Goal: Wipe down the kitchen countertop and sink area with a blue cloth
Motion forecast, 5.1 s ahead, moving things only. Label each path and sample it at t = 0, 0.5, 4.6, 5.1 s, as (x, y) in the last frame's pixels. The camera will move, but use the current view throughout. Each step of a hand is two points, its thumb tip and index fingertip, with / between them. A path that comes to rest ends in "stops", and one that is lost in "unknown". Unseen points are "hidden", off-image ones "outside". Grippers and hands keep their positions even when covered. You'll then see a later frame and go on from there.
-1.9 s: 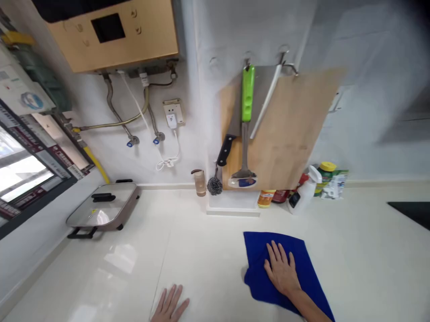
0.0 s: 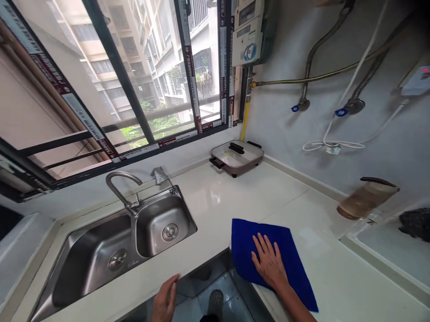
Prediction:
blue cloth: (269, 259) (263, 252) (130, 300) (169, 267)
left hand: (176, 288)/(180, 277) (115, 318)/(123, 307) outside (166, 283)/(166, 265)
right hand: (254, 254)/(254, 237) (247, 245)/(253, 234) outside (171, 288)/(159, 269)

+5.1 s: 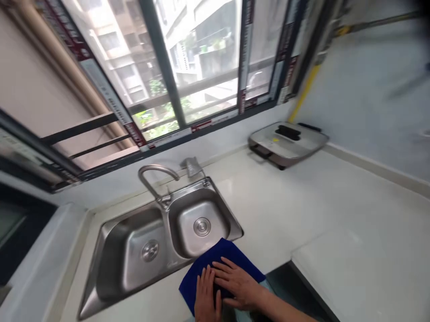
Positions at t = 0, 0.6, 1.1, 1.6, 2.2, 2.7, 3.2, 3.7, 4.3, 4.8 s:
blue cloth: (218, 276) (268, 236) (369, 266) (376, 269) (380, 277) (370, 280) (396, 293) (414, 307) outside outside
left hand: (215, 291)/(214, 272) (262, 247)/(264, 232) (349, 270)/(367, 257) (366, 271)/(383, 262) (372, 275)/(398, 268) (353, 275)/(388, 274) (364, 289)/(404, 285) (410, 298)/outside outside outside
right hand: (229, 304)/(210, 279) (268, 242)/(264, 223) (383, 277)/(388, 256) outside outside outside outside outside outside outside

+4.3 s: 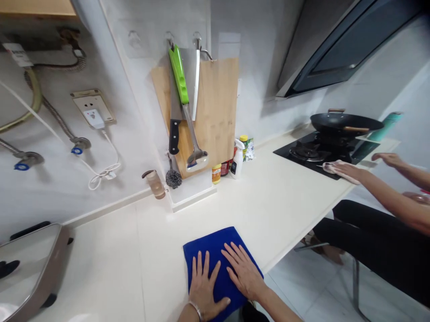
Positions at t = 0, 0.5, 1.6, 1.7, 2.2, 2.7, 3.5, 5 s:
blue cloth: (220, 273) (225, 246) (221, 217) (218, 225) (198, 281) (191, 292) (161, 248) (215, 278)
left hand: (229, 305)/(219, 263) (230, 259)/(222, 233) (223, 225)/(218, 209) (220, 234)/(214, 216) (197, 295)/(191, 268) (217, 292)/(207, 264) (173, 237)/(170, 227) (243, 291)/(233, 258)
right hand: (229, 268)/(222, 250) (230, 241)/(224, 227) (224, 214)/(220, 203) (222, 221)/(217, 210) (226, 257)/(216, 248) (249, 256)/(238, 247) (248, 257)/(240, 249) (252, 251)/(245, 245)

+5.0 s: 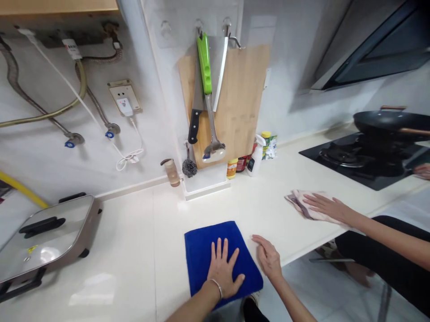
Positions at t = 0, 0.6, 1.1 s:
blue cloth: (220, 262) (215, 227) (138, 251)
left hand: (245, 278)/(238, 248) (229, 228)/(226, 215) (150, 243)/(146, 232)

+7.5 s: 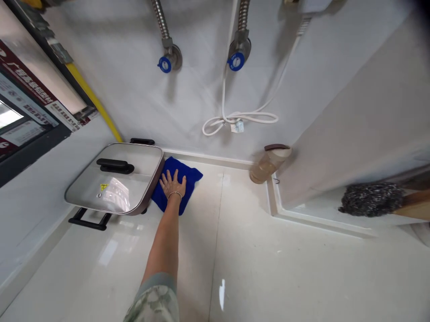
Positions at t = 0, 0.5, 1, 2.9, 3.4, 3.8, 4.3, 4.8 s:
blue cloth: (176, 185) (166, 197) (181, 230) (216, 183) (217, 185) (232, 199) (246, 244) (242, 318)
left hand: (184, 177)/(175, 170) (171, 186)/(157, 182) (199, 223)/(185, 209) (233, 173)/(217, 166) (236, 179)/(221, 170) (255, 196)/(240, 183) (276, 251)/(262, 225) outside/(258, 295)

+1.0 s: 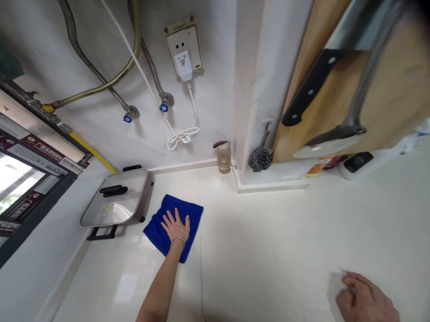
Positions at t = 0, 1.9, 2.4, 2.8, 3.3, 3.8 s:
blue cloth: (174, 226) (197, 184) (197, 186) (210, 193) (224, 221) (225, 273)
left hand: (187, 218)/(175, 210) (207, 173)/(195, 171) (210, 177)/(198, 174) (226, 185)/(213, 179) (245, 219)/(232, 204) (241, 276)/(234, 253)

